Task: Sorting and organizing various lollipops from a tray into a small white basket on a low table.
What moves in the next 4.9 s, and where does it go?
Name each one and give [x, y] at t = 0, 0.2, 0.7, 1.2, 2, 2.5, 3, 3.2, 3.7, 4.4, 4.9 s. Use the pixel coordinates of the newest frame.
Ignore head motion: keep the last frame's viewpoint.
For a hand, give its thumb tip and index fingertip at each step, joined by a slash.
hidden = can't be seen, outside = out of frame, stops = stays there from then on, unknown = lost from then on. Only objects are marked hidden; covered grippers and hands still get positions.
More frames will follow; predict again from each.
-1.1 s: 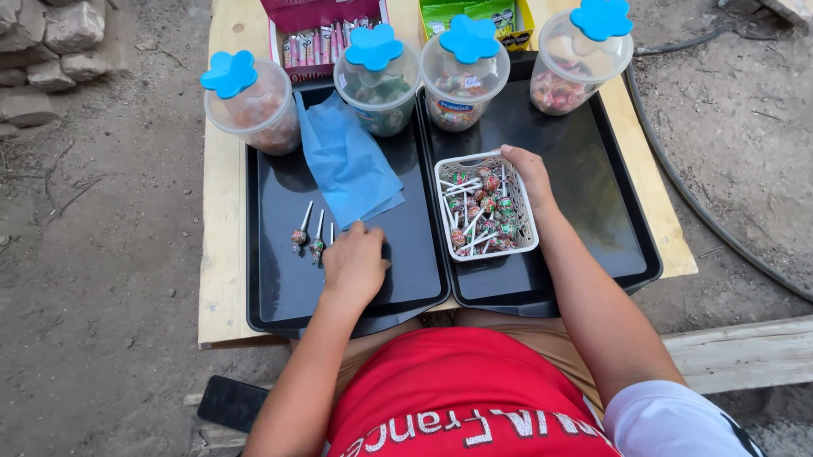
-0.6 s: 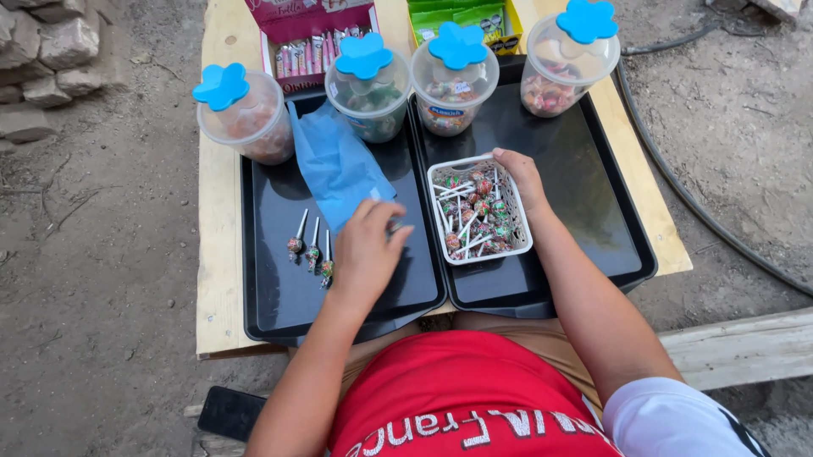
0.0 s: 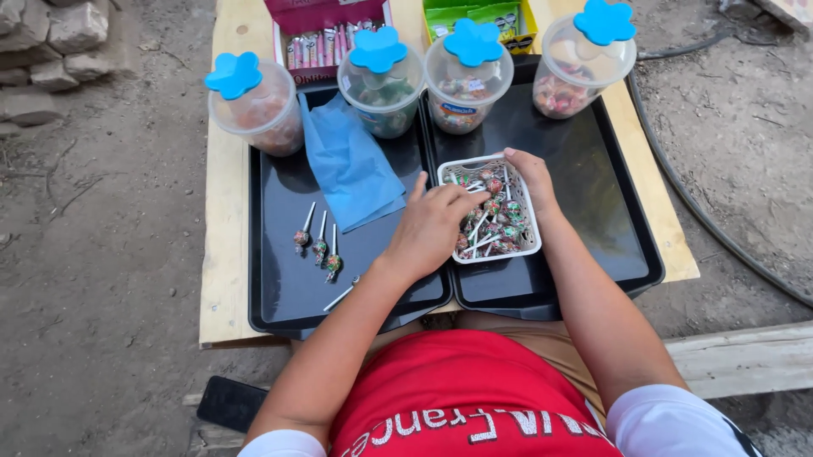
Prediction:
left hand: [457, 210]/[485, 198] [459, 213]/[472, 225] [304, 248]/[311, 237] [459, 177]/[480, 175] [478, 179]/[472, 187] [321, 251]/[316, 237] [486, 221]/[472, 216] [473, 224]/[462, 206] [340, 252]/[340, 243] [516, 225]/[500, 215] [370, 267]/[371, 252]

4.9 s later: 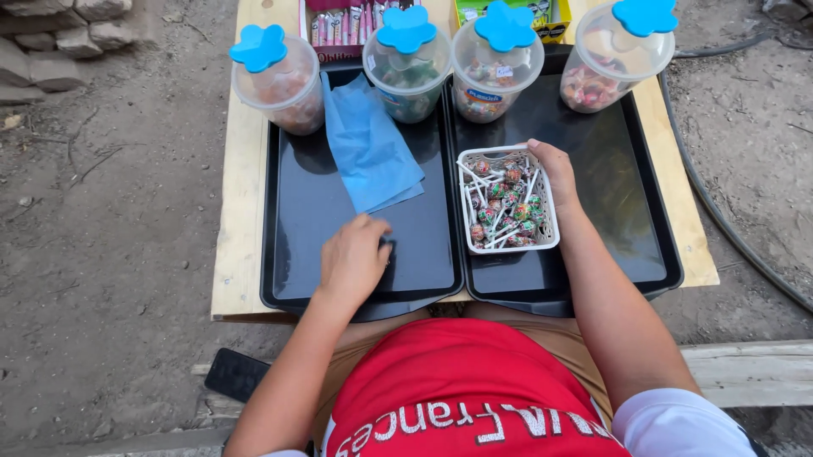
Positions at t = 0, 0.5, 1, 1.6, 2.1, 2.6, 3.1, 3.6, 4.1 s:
blue cloth: [370, 147] [370, 147] [370, 147] [380, 147] [374, 155] [390, 219] [397, 229] [409, 255] [413, 254]
small white basket: [507, 199] [507, 199] [507, 199] [508, 199] [508, 198] [500, 195] [500, 195] [534, 179] [572, 164]
left hand: [386, 250]/[388, 236] [501, 179]/[484, 151] [470, 173]/[484, 154] [364, 146]/[352, 121] [366, 165]/[374, 139] [382, 225]/[394, 201] [363, 221]/[357, 210] [372, 244]/[385, 225] [380, 243]/[389, 230]
right hand: [520, 141]/[505, 150] [524, 139]/[508, 150] [523, 139]/[507, 154] [523, 139]/[515, 159] [533, 141]/[526, 146] [425, 217]/[418, 188] [492, 185]/[493, 168] [572, 165]/[573, 134] [569, 228]/[590, 198]

